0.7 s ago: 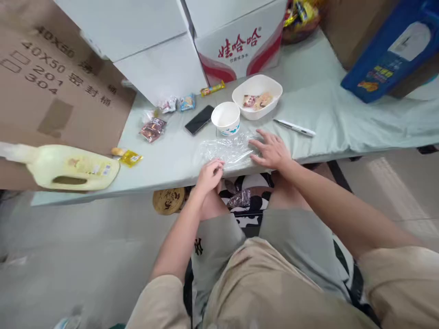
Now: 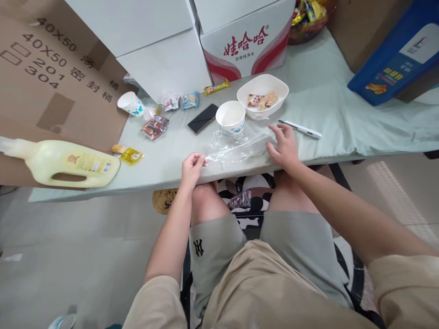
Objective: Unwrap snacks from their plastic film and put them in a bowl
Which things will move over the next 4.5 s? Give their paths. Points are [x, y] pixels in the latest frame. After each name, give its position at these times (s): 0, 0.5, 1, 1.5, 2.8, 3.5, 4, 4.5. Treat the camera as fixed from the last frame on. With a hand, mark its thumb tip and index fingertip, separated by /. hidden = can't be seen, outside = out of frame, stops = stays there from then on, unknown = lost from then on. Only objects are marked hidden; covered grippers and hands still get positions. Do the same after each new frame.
clear plastic film: [237, 149] [237, 152] [243, 153] [240, 150] [236, 166] [231, 162] [238, 163] [236, 170]
left hand: [204, 156]/[203, 158] [212, 151]/[210, 156] [215, 152]/[209, 150] [210, 148]/[201, 140] [215, 172]/[212, 162] [204, 131]/[203, 124] [233, 158]/[230, 152] [219, 155]/[222, 167]
right hand: [267, 143]/[267, 127] [261, 164]/[263, 166] [277, 143]/[279, 131] [276, 141]/[277, 134] [261, 155]/[252, 134] [239, 165]/[244, 165] [245, 157]/[243, 150] [256, 163]/[248, 163]

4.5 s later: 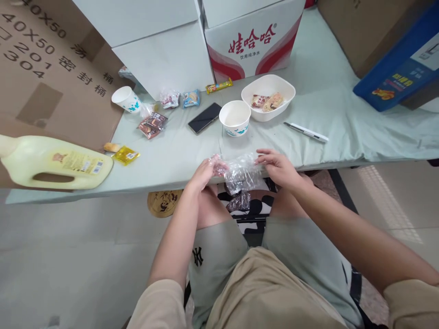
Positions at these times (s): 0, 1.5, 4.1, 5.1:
clear plastic film: [241, 173] [246, 176] [240, 116] [240, 116]
clear plastic film: hidden [192, 98] hidden [240, 142]
blue snack packet: [191, 99] [191, 99] hidden [237, 143]
left hand: [224, 156]/[226, 169] [223, 167]/[225, 174] unknown
right hand: [263, 165]/[254, 166] [263, 163]/[258, 172] [271, 147]/[274, 149] [294, 132]/[286, 141]

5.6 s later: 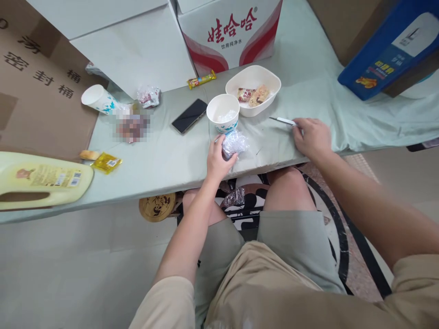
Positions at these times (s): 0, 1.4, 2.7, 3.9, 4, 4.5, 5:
clear plastic film: [236, 143] [217, 153] [227, 160] [221, 154] [220, 156] [224, 157] [223, 168]
blue snack packet: [234, 143] [229, 154] [228, 158] [248, 78] stops
left hand: [235, 155]/[225, 137] [199, 153]/[196, 150] [218, 158]/[217, 150] [201, 148]/[202, 146] [191, 147]/[190, 142] [212, 170]/[209, 156] [187, 166]/[192, 170]
right hand: [293, 129]/[288, 125] [247, 150]/[242, 151] [230, 162]/[225, 151] [241, 161]/[231, 155] [244, 163]/[234, 149] [249, 156]/[242, 146] [256, 152]/[260, 156]

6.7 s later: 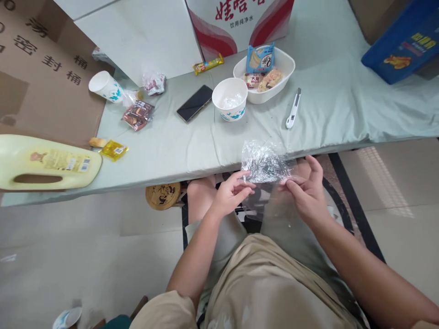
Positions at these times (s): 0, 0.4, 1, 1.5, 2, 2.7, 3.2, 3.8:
clear plastic film: [265, 166] [258, 179] [243, 188] [248, 193] [235, 152] [242, 170] [212, 92] hidden
left hand: [253, 191]/[249, 173] [243, 193]/[239, 198] [231, 184]/[233, 178] [221, 186]/[226, 195] [218, 155]/[212, 147] [243, 169]/[241, 172] [215, 109]/[212, 103] [235, 91]/[229, 88]
right hand: [286, 178]/[299, 158] [274, 186]/[273, 185] [249, 179]/[255, 179] [273, 182]/[264, 191] [249, 146]/[256, 147] [241, 169]/[245, 145] [270, 146]/[268, 146] [277, 237]/[269, 241]

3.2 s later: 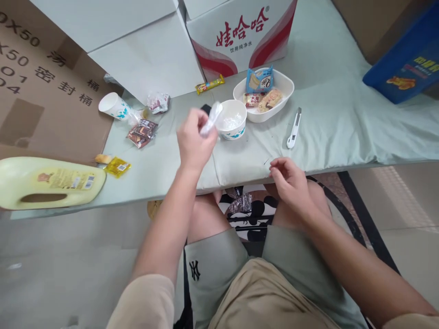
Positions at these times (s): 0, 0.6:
left hand: [215, 133]/[211, 128] [235, 114]/[229, 112]
right hand: [271, 170]/[269, 169] [281, 270]/[272, 273]

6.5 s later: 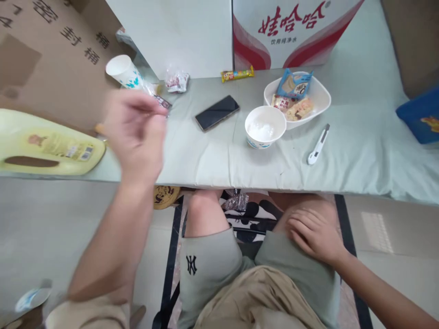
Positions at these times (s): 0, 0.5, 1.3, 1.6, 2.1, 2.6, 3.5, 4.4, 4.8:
white utility knife: [318, 145] [318, 145] [318, 145] [318, 145] [318, 145] [322, 136] [280, 163] [318, 159] [318, 159]
film-wrapped red and white snack packet: [177, 81] [180, 77] [237, 149] [271, 154] [256, 162] [246, 156] [252, 158] [258, 158] [262, 162]
right hand: [295, 227]/[289, 222] [294, 218]/[289, 215] [300, 194]/[294, 191] [281, 159]/[282, 145] [286, 163]/[284, 155] [321, 151]/[321, 139] [288, 166]/[280, 165] [262, 173]/[264, 150] [273, 163]/[275, 165]

